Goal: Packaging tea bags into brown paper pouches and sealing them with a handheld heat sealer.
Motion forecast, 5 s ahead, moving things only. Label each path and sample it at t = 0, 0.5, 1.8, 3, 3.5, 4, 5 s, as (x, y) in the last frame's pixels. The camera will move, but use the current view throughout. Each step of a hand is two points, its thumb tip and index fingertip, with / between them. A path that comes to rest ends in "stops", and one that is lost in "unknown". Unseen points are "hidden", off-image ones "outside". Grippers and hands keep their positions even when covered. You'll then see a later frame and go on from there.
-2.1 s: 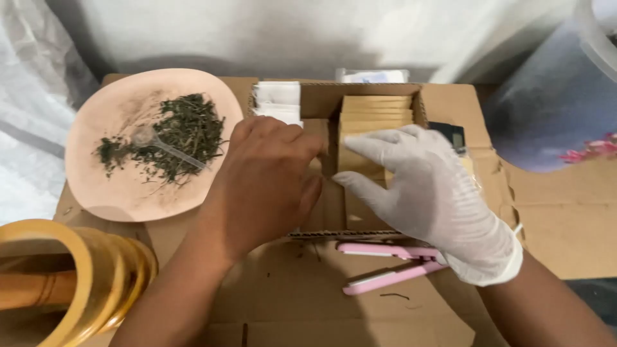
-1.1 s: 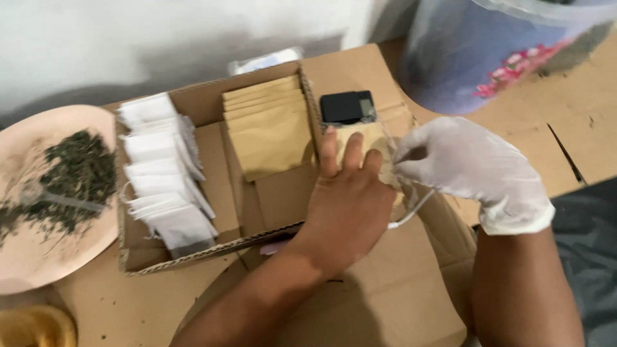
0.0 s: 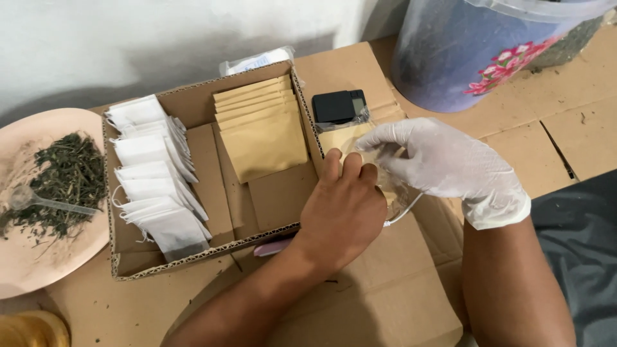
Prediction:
brown paper pouch: (351, 149) (353, 152) (317, 119) (185, 183) (190, 184) (192, 184) (209, 187)
left hand: (364, 194)/(362, 205) (363, 196)/(368, 193) (265, 108)/(274, 113) (222, 202)/(138, 135) (219, 195)/(141, 141) (236, 202)/(148, 139) (245, 217)/(164, 141)
right hand: (381, 156)/(356, 153) (377, 154)/(357, 142) (347, 151)/(342, 148) (200, 174)/(234, 194) (194, 178)/(205, 183) (194, 180)/(197, 180) (220, 167)/(211, 158)

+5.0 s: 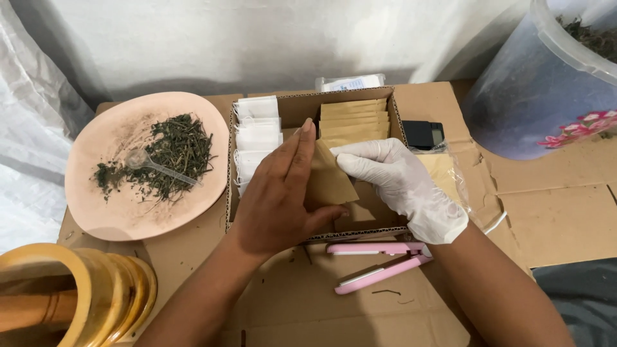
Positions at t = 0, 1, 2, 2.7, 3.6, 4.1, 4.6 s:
brown paper pouch: (327, 177) (325, 171) (323, 173) (318, 173) (317, 174) (322, 193) (322, 198)
left hand: (348, 210)/(311, 131) (344, 208)/(331, 146) (345, 209)/(327, 148) (295, 165)/(301, 136) (301, 163)/(288, 135) (314, 174)/(299, 155) (314, 181)/(299, 165)
right hand: (340, 162)/(328, 153) (336, 166)/(325, 176) (346, 160)/(334, 171) (344, 147)/(338, 133) (325, 174)/(314, 161) (332, 167)/(326, 137) (328, 171)/(327, 153)

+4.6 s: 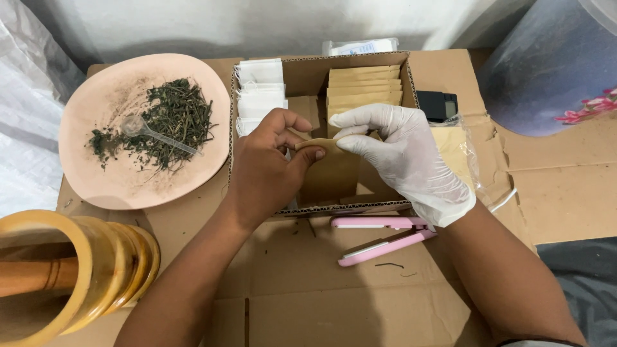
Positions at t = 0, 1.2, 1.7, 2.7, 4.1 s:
left hand: (322, 151)/(307, 133) (315, 144)/(322, 138) (311, 138)/(326, 131) (312, 142)/(314, 136) (312, 147)/(308, 149)
right hand: (338, 140)/(337, 121) (333, 142)/(337, 130) (336, 138)/(340, 125) (332, 142)/(334, 133) (327, 149)/(321, 141)

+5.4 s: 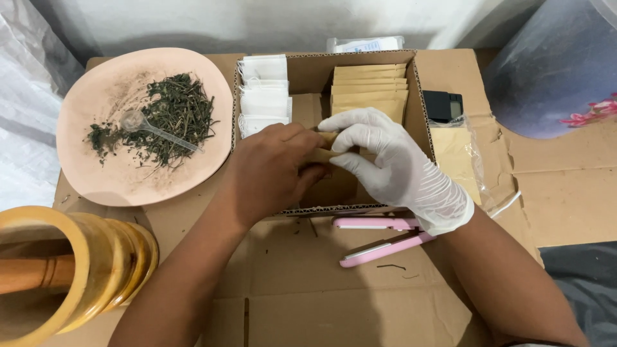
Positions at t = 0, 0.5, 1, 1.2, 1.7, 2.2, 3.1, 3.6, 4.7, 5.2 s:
brown paper pouch: (333, 169) (330, 153) (331, 155) (334, 151) (335, 151) (336, 150) (333, 149) (337, 150) (331, 145) (334, 144)
left hand: (323, 169)/(321, 145) (299, 171)/(321, 107) (312, 171)/(324, 120) (315, 180)/(325, 120) (311, 174)/(308, 148) (309, 144)/(323, 120) (313, 135)/(316, 133) (335, 187)/(321, 110) (336, 191)/(319, 104) (333, 195)/(322, 105)
right hand: (327, 155)/(335, 154) (349, 129)/(350, 143) (338, 140)/(341, 142) (344, 134)/(348, 140) (349, 134)/(354, 146) (342, 137)/(344, 136) (339, 141)/(347, 138) (353, 130)/(364, 153) (341, 143)/(363, 165) (337, 144)/(329, 145)

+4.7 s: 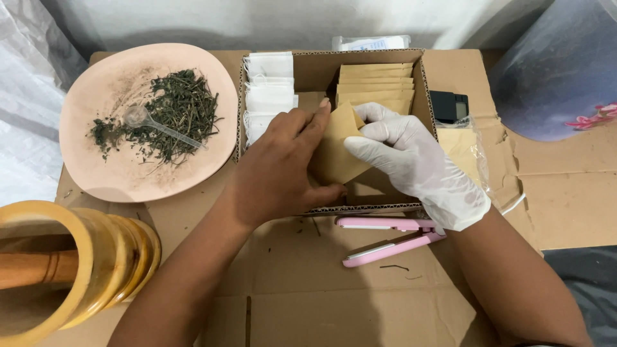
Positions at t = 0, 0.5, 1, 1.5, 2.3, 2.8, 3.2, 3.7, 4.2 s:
brown paper pouch: (337, 145) (340, 143) (346, 134) (349, 137) (349, 139) (349, 145) (346, 145) (351, 152) (348, 159)
left hand: (341, 191)/(326, 103) (338, 195)/(328, 104) (335, 189)/(323, 99) (333, 194)/(328, 100) (330, 177)/(328, 102) (331, 171)/(333, 108) (329, 172)/(328, 113) (331, 173)/(337, 136) (337, 173)/(357, 133)
right hand: (348, 142)/(369, 165) (344, 143)/(336, 144) (352, 130)/(341, 127) (351, 144)/(341, 137) (345, 141)/(342, 135) (353, 138)/(346, 141) (346, 133)/(336, 154) (343, 152)/(341, 133) (351, 159)/(333, 161)

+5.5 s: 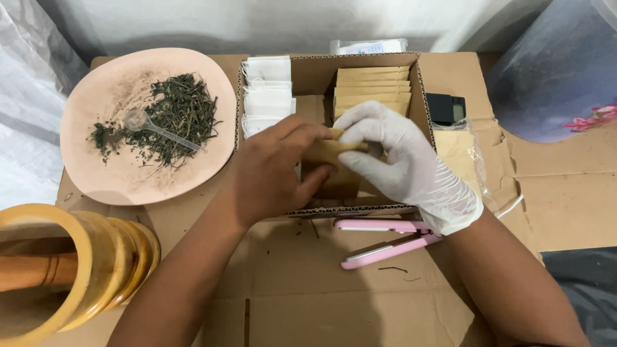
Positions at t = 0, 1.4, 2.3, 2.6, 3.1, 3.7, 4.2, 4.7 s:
brown paper pouch: (336, 160) (330, 153) (332, 150) (328, 150) (325, 153) (322, 141) stops
left hand: (329, 171)/(332, 136) (311, 151)/(322, 126) (310, 160)/(314, 130) (301, 148)/(309, 130) (299, 140)/(306, 133) (297, 139)/(294, 122) (295, 133)/(305, 124) (297, 134)/(304, 124)
right hand: (341, 156)/(340, 152) (343, 136)/(339, 133) (357, 137)/(343, 124) (357, 142)/(340, 126) (348, 138)/(342, 116) (349, 142)/(337, 137) (308, 195)/(290, 194) (304, 185)/(336, 195)

